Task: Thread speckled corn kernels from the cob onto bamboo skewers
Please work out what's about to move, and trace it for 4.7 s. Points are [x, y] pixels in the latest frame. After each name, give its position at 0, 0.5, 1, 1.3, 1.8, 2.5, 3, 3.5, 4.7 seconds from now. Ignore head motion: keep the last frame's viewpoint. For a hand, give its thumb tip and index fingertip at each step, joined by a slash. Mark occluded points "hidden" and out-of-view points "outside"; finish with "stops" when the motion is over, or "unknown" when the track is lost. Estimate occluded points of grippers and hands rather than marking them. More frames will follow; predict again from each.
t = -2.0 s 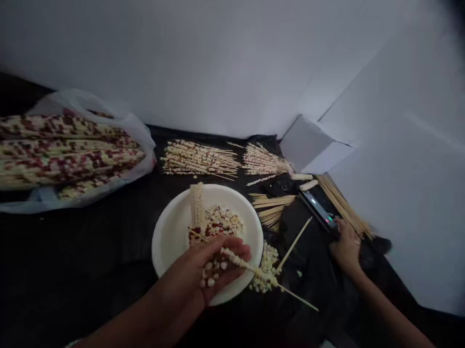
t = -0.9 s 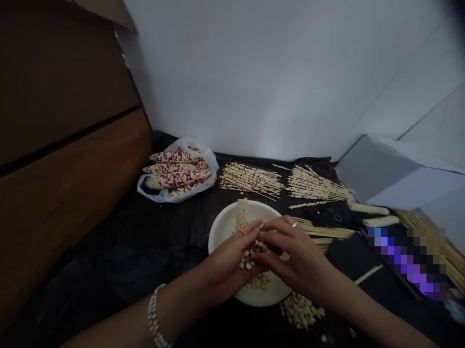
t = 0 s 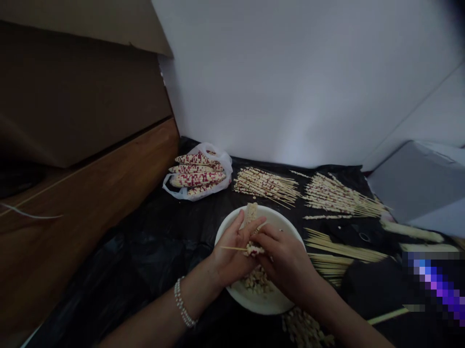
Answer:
bamboo skewer threaded with corn kernels: [260, 251] [286, 255] [301, 246] [316, 257] [317, 260] [319, 265] stops
handful of loose corn kernels: [249, 258] [250, 256] [243, 245] [239, 239] [240, 240] [240, 241] [242, 242] [247, 245] [236, 233]
right hand: [261, 249]/[249, 245] [284, 250]/[272, 242] [288, 247]/[287, 225] [294, 249]/[279, 230] [296, 252]/[274, 230] [294, 252]/[275, 231] [293, 253]/[274, 232] [291, 249]/[277, 227] [290, 254]/[272, 233]

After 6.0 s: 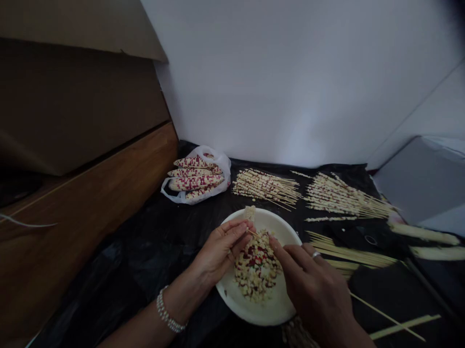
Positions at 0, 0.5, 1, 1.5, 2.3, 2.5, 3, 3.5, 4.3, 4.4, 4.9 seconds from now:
bamboo skewer threaded with corn kernels: [323, 276] [321, 276] [322, 277] [320, 284] [317, 273] [318, 274] [319, 273] [305, 260] [291, 294] [291, 299] [290, 298]
handful of loose corn kernels: [232, 247] [234, 246] [232, 248] [244, 261] [238, 251] [233, 250] [233, 245] [237, 227] [231, 232] [231, 235] hidden
left hand: [247, 227]/[247, 222] [243, 222]/[250, 222] [246, 229]/[249, 228] [262, 241]/[265, 242] [250, 231]/[254, 228] [248, 230]/[250, 224] [248, 230]/[249, 221] [252, 229]/[253, 217] [248, 233]/[249, 225] stops
right hand: [296, 262]/[271, 241] [291, 260]/[272, 241] [291, 262]/[272, 242] [288, 265]/[269, 242] [290, 258]/[273, 237] [289, 259]/[272, 237] [289, 258]/[271, 238] [278, 250]/[268, 227] outside outside outside

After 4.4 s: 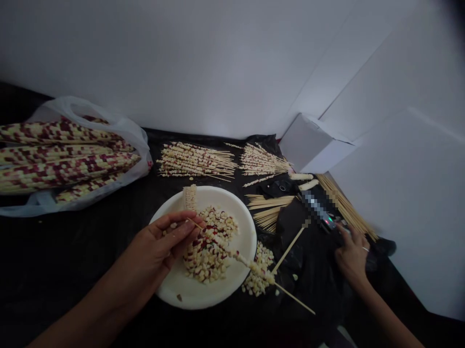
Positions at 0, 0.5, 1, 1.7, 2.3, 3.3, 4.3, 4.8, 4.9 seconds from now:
bamboo skewer threaded with corn kernels: [251, 266] [251, 266] [248, 267] [250, 258] [258, 214] [268, 228] [271, 231] [269, 237] [269, 242]
handful of loose corn kernels: [170, 235] hidden hidden hidden [178, 244] [168, 252] [168, 255] [177, 263] [187, 265]
left hand: [194, 224]/[194, 214] [196, 224]/[195, 216] [197, 223]/[197, 215] [195, 220]/[193, 212] [190, 211]/[194, 200] [179, 215]/[182, 211] [184, 218]/[184, 214] [194, 224]/[192, 222] [199, 227]/[198, 225]
right hand: [342, 246]/[337, 225] [335, 243]/[330, 221] [336, 241]/[334, 218] [238, 232]/[229, 199] [234, 210]/[215, 186] [237, 229]/[207, 214] [235, 233]/[208, 216] [232, 241]/[208, 220] [231, 242]/[207, 220]

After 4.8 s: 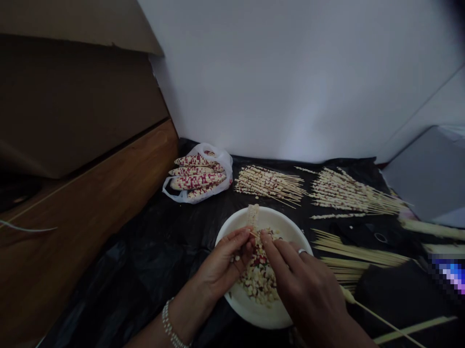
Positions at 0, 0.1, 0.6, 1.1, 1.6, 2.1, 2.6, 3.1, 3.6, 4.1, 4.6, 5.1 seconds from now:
bamboo skewer threaded with corn kernels: [327, 282] [325, 287] [298, 272] [306, 265] [315, 262] [327, 270] [327, 272] [332, 278] [336, 280] stops
handful of loose corn kernels: [235, 258] [242, 264] [243, 263] [245, 269] [237, 260] [231, 254] [232, 254] [234, 256] stops
left hand: [252, 234]/[251, 232] [256, 238]/[255, 236] [232, 217]/[262, 218] [257, 239]/[265, 238] [254, 235]/[255, 231] [242, 225]/[241, 221] [242, 226]/[242, 222] [246, 231]/[245, 225] [246, 230]/[246, 225] [246, 231]/[246, 226] [251, 234]/[250, 228] [246, 230]/[244, 226]
right hand: [281, 264]/[263, 235] [281, 264]/[262, 235] [269, 261]/[252, 244] [272, 251]/[258, 240] [277, 249]/[265, 234] [285, 251]/[267, 234] [283, 251]/[266, 233] [291, 258]/[271, 237] [293, 261]/[271, 236] stops

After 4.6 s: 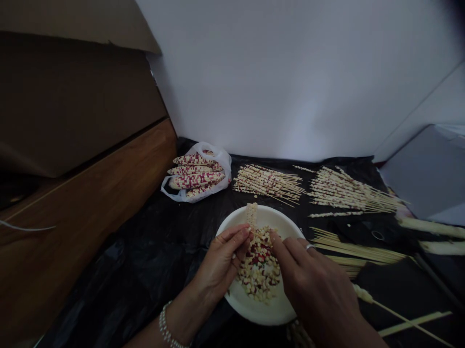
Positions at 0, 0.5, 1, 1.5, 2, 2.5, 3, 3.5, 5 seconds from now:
bamboo skewer threaded with corn kernels: [336, 278] [334, 278] [333, 277] [331, 283] [331, 281] [331, 286] [303, 272] [293, 276] [336, 274]
handful of loose corn kernels: [234, 256] [234, 257] [235, 259] [235, 259] [236, 259] [242, 266] [242, 262] hidden hidden
left hand: [249, 232]/[248, 227] [244, 228]/[243, 224] [247, 230]/[246, 226] [249, 232]/[249, 228] [247, 232]/[247, 228] [255, 238]/[254, 235] [233, 220]/[259, 220] [240, 228]/[272, 230] [247, 232]/[249, 225]
right hand: [293, 263]/[272, 236] [292, 261]/[270, 235] [290, 262]/[270, 233] [289, 265]/[269, 236] [289, 263]/[268, 235] [284, 264]/[267, 236] [269, 260]/[258, 243] [264, 271]/[250, 260] [286, 251]/[268, 235]

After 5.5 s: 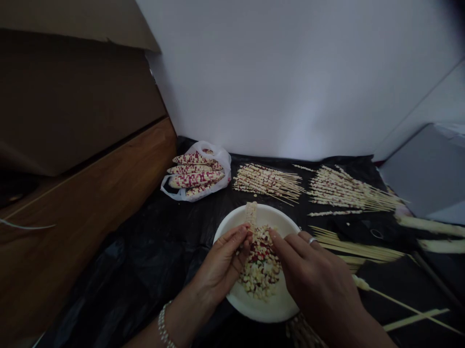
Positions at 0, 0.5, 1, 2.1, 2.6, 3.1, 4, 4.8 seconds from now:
bamboo skewer threaded with corn kernels: [339, 273] [336, 282] [338, 278] [342, 279] [346, 275] [344, 276] [342, 274] [337, 283]
left hand: [247, 231]/[248, 228] [253, 235]/[253, 234] [248, 237]/[249, 217] [254, 238]/[255, 220] [259, 243]/[263, 227] [259, 241]/[259, 220] [248, 230]/[249, 226] [255, 237]/[256, 235]
right hand: [293, 253]/[270, 234] [287, 261]/[269, 237] [291, 258]/[269, 237] [287, 263]/[268, 240] [286, 263]/[269, 242] [288, 261]/[268, 240] [292, 257]/[270, 234] [285, 261]/[267, 237]

